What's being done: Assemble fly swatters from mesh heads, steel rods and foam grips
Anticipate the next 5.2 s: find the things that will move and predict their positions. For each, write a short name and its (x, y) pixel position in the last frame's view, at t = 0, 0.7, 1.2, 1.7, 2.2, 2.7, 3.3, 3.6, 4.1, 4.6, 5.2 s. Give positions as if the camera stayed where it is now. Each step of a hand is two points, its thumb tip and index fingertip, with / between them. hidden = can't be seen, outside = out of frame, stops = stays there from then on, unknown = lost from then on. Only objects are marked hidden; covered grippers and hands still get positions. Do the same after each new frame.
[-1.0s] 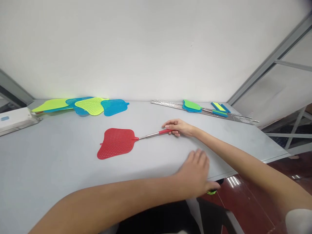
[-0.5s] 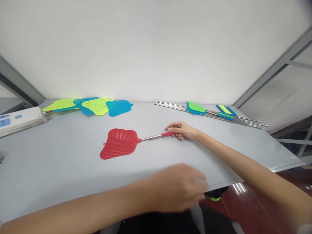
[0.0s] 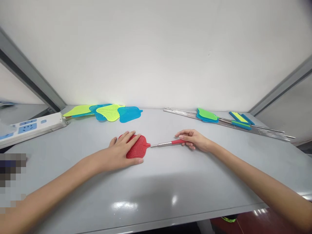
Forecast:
red mesh swatter head: (135, 147) (136, 150) (141, 144) (146, 140) (145, 144) (146, 143) (145, 141) (145, 141) (145, 141) (145, 145) (145, 146)
steel rod with red grip: (172, 143) (171, 141) (174, 130) (167, 120) (173, 123) (173, 124) (175, 124) (175, 124) (174, 124) stops
left hand: (140, 159)/(141, 135) (143, 160)/(142, 139) (152, 149)/(146, 136) (157, 147)/(148, 126) (156, 150)/(151, 130) (155, 147)/(151, 130) (154, 146)/(149, 129) (154, 145)/(149, 128) (153, 145)/(148, 128) (155, 149)/(151, 131) (155, 150)/(153, 134)
right hand: (181, 138)/(176, 137) (181, 137)/(178, 137) (184, 130)/(181, 131) (177, 124)/(176, 121) (177, 116)/(179, 120) (181, 115)/(180, 119) (186, 117)/(183, 121) (185, 117)/(183, 121) (184, 117)/(182, 121) stops

